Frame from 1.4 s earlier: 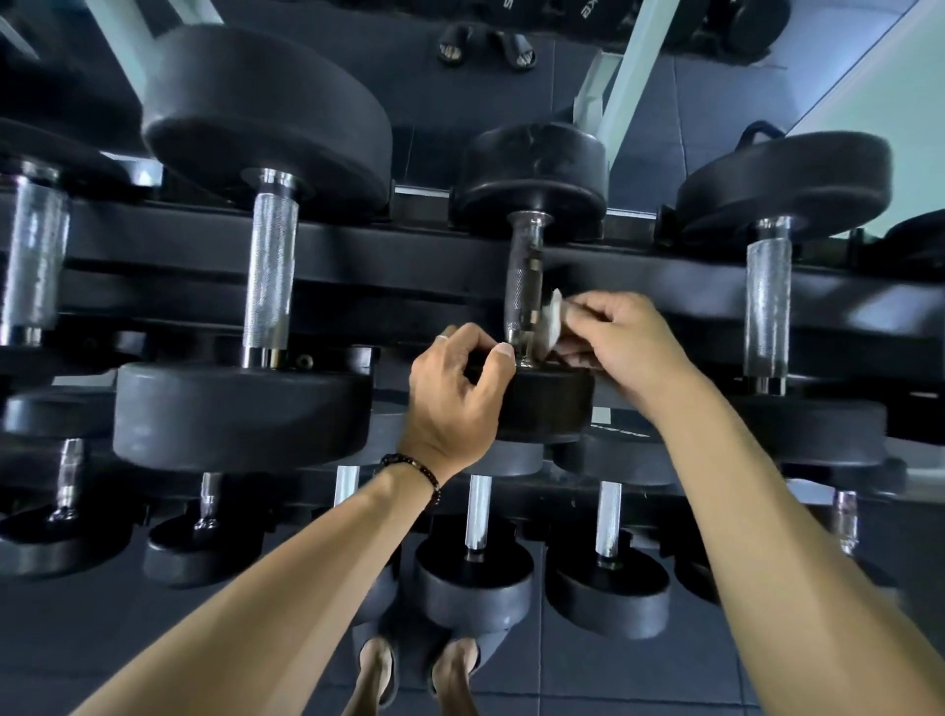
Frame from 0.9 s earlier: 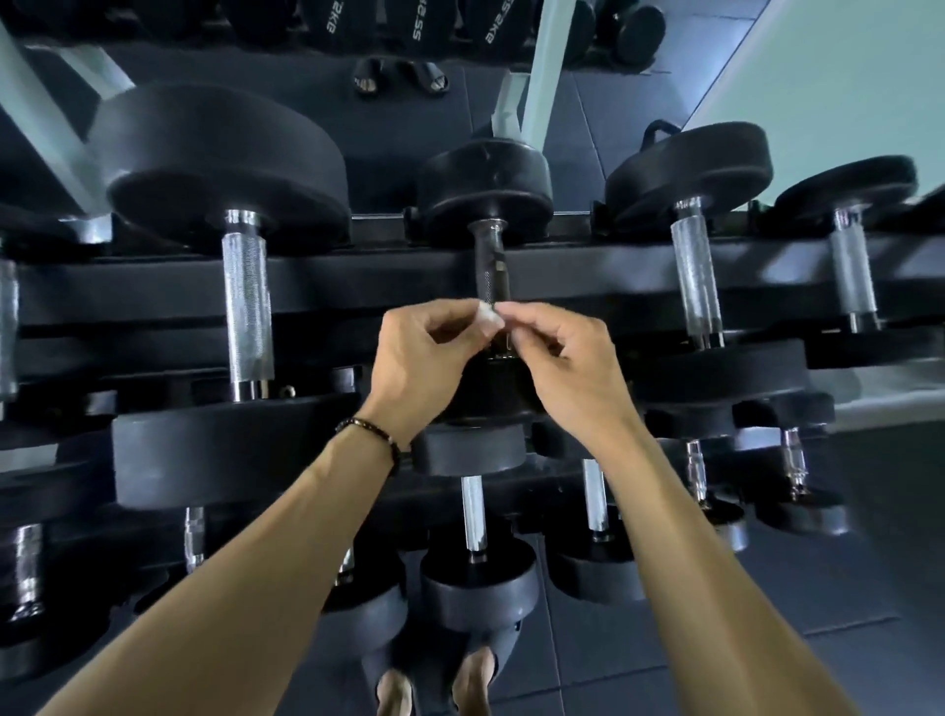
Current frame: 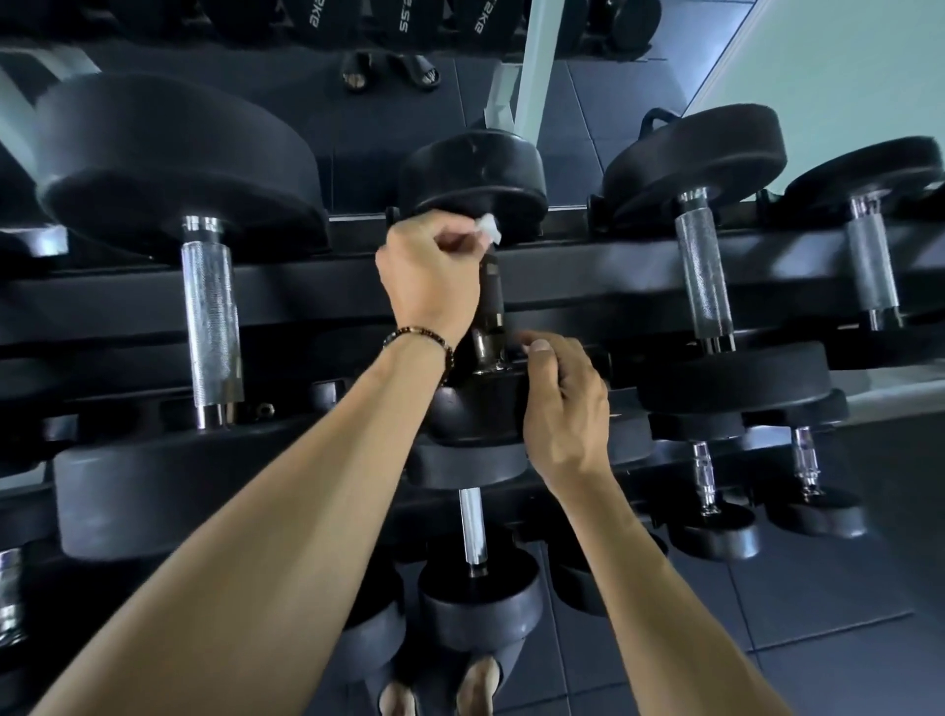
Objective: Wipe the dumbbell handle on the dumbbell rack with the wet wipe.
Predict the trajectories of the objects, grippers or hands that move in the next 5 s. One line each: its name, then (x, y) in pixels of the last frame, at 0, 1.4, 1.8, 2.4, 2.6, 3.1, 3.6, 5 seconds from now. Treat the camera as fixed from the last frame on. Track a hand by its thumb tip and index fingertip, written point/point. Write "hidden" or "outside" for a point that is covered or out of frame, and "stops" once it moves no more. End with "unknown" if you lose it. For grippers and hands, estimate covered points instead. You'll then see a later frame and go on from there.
white wet wipe: (487, 229) (502, 324) (502, 349) (502, 298) (495, 331) (479, 318) (478, 309) (470, 259)
left hand: (497, 222)/(497, 235) (507, 319)/(494, 326) (503, 359)/(490, 354) (505, 303)/(488, 307) (493, 336)/(478, 334) (486, 328)/(470, 331) (488, 316)/(474, 316) (485, 278)/(472, 270)
right hand: (548, 343)/(510, 335) (520, 359)/(523, 341) (519, 360)/(531, 342) (529, 360)/(533, 344) (526, 360)/(528, 344) (542, 356)/(536, 343) stops

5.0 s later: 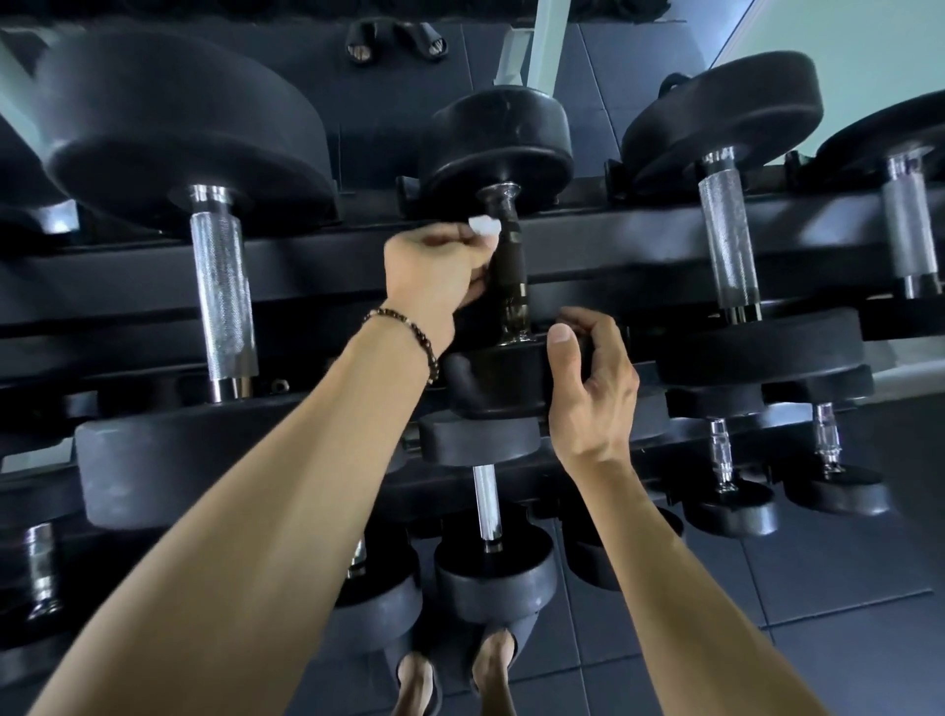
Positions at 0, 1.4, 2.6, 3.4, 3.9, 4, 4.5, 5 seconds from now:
white wet wipe: (484, 226) (473, 215) (481, 279) (477, 264) (469, 279) (459, 286) (350, 338) (278, 317)
left hand: (499, 247)/(487, 238) (479, 241)/(486, 222) (492, 304)/(513, 290) (490, 289)/(509, 273) (458, 288)/(476, 270) (445, 288)/(461, 273) (335, 330)/(348, 322) (140, 352)/(184, 392)
right hand: (564, 323)/(554, 319) (565, 323)/(553, 313) (560, 322)/(552, 315) (556, 328)/(551, 318) (555, 328)/(547, 315) (543, 330)/(539, 316) (373, 352)/(344, 301) (274, 320)/(281, 294)

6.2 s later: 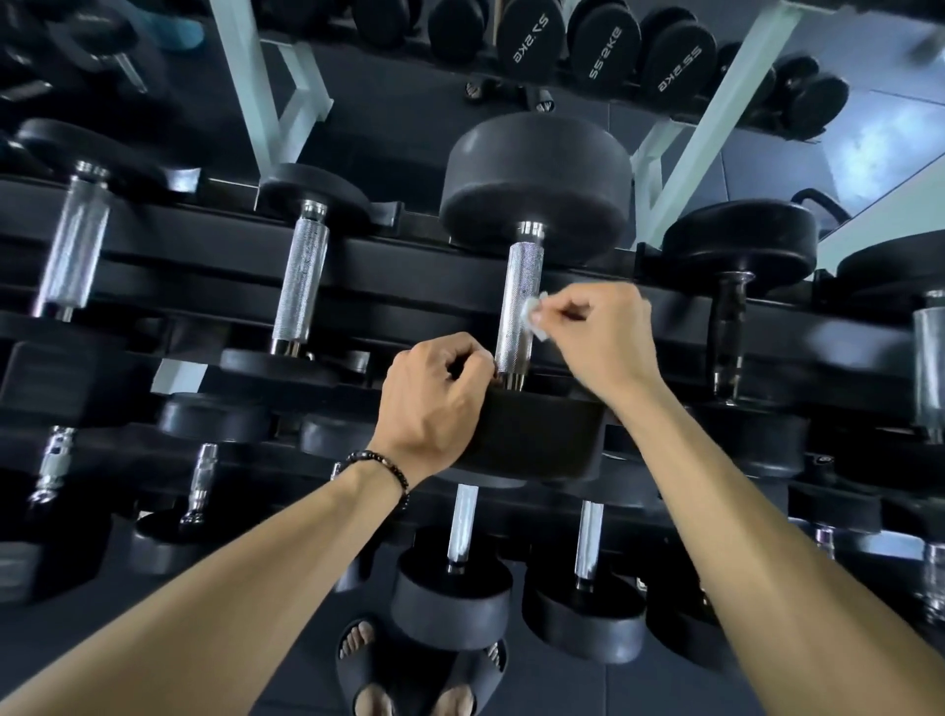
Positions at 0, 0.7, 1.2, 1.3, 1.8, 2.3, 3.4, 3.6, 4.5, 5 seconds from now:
white wet wipe: (533, 317) (533, 318) (521, 371) (538, 327) (542, 303) (544, 276) (536, 330) (530, 370) (542, 269) (492, 353)
left hand: (478, 353)/(491, 383) (475, 354)/(489, 383) (476, 354)/(491, 381) (474, 353)/(489, 381) (473, 353)/(488, 381) (474, 352)/(480, 388) (496, 369)/(486, 394) (494, 368)/(486, 395) (493, 366)/(484, 399) (489, 368)/(481, 401)
right hand: (529, 302)/(533, 323) (529, 312)/(539, 328) (527, 377)/(536, 381) (533, 328)/(543, 333) (542, 308)/(549, 304) (540, 271)/(541, 274) (543, 337)/(526, 341) (544, 381)/(517, 383) (528, 297)/(524, 263) (508, 355)/(487, 347)

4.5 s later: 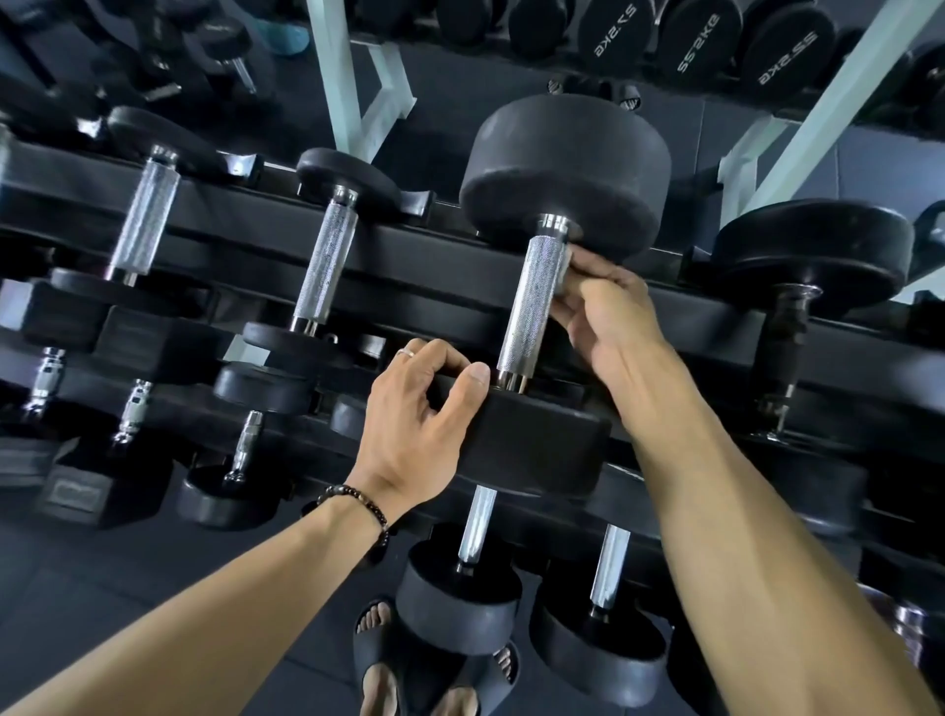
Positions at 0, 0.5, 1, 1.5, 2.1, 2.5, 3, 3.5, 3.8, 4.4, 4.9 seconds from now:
white wet wipe: (564, 266) (502, 350) (507, 327) (522, 268) (567, 326) (520, 301) (544, 284) (557, 241) (524, 346) stops
left hand: (478, 361)/(470, 394) (475, 362)/(467, 397) (477, 361)/(466, 395) (477, 361)/(469, 394) (503, 360)/(496, 343) (526, 304)/(516, 289) (557, 281)/(532, 281) (564, 237)/(537, 243) (541, 335)/(507, 332) (540, 358)/(511, 341) (530, 347)/(500, 332)
right hand: (548, 295)/(544, 258) (519, 354)/(498, 344) (534, 347)/(505, 330) (548, 285)/(538, 251) (586, 334)/(557, 304) (577, 334)/(567, 318) (579, 368)/(564, 355) (579, 373)/(562, 360) (574, 372)/(559, 357) (545, 384)/(575, 370) (545, 385)/(576, 367)

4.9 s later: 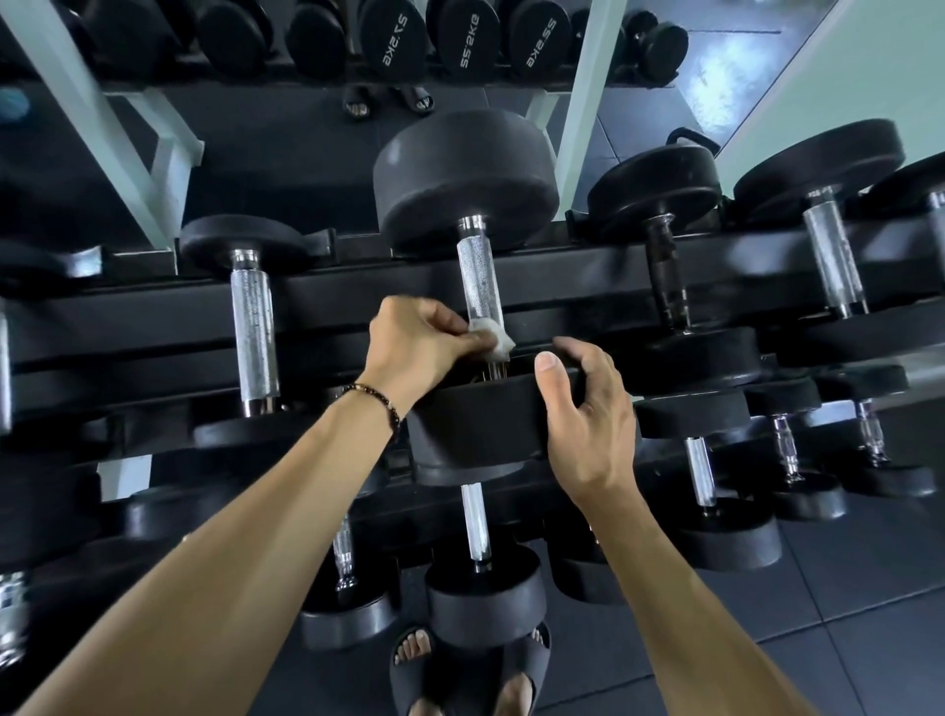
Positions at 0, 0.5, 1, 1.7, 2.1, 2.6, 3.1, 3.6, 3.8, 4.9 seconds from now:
white wet wipe: (492, 340) (473, 253) (480, 261) (494, 357) (489, 363) (484, 294) (485, 302) (468, 259) (476, 282) (477, 325)
left hand: (496, 335)/(465, 333) (472, 254)/(454, 251) (486, 268)/(465, 269) (495, 350)/(472, 345) (494, 372)/(468, 368) (476, 286)/(460, 289) (483, 303)/(464, 307) (464, 275)/(454, 268) (472, 295)/(462, 292) (483, 317)/(469, 318)

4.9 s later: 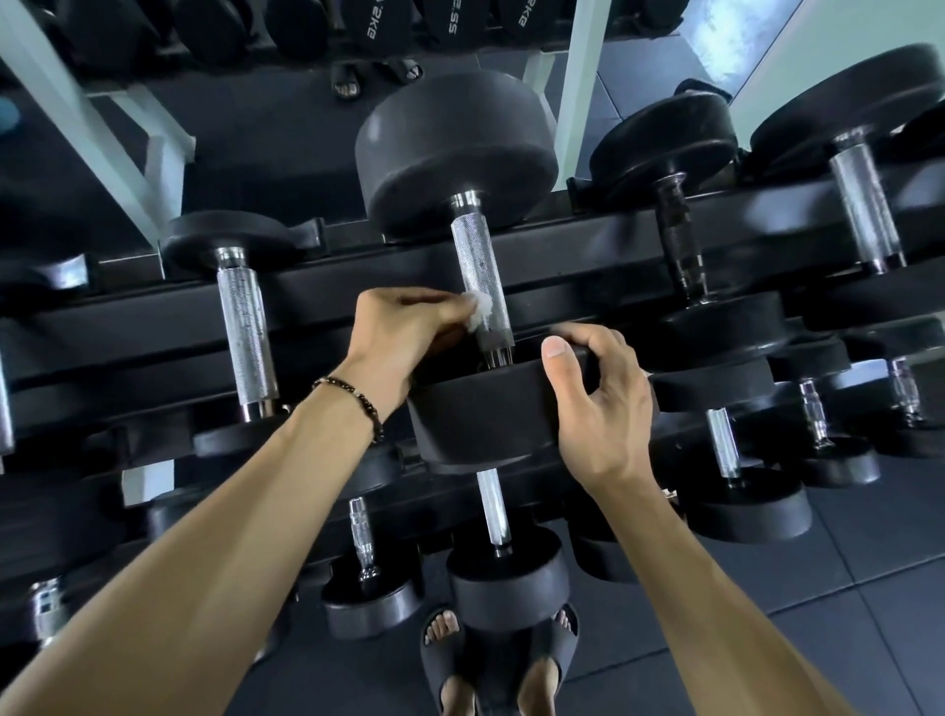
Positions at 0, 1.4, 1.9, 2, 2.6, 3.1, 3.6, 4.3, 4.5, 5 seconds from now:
white wet wipe: (478, 310) (472, 317) (449, 227) (459, 274) (450, 230) (474, 338) (458, 273) (454, 238) (497, 336) (506, 310)
left hand: (484, 302)/(469, 304) (475, 320)/(469, 314) (452, 239)/(440, 230) (462, 283)/(458, 276) (451, 252)/(450, 237) (472, 354)/(482, 342) (455, 295)/(466, 267) (462, 273)/(478, 242) (481, 354)/(509, 340) (470, 342)/(499, 320)

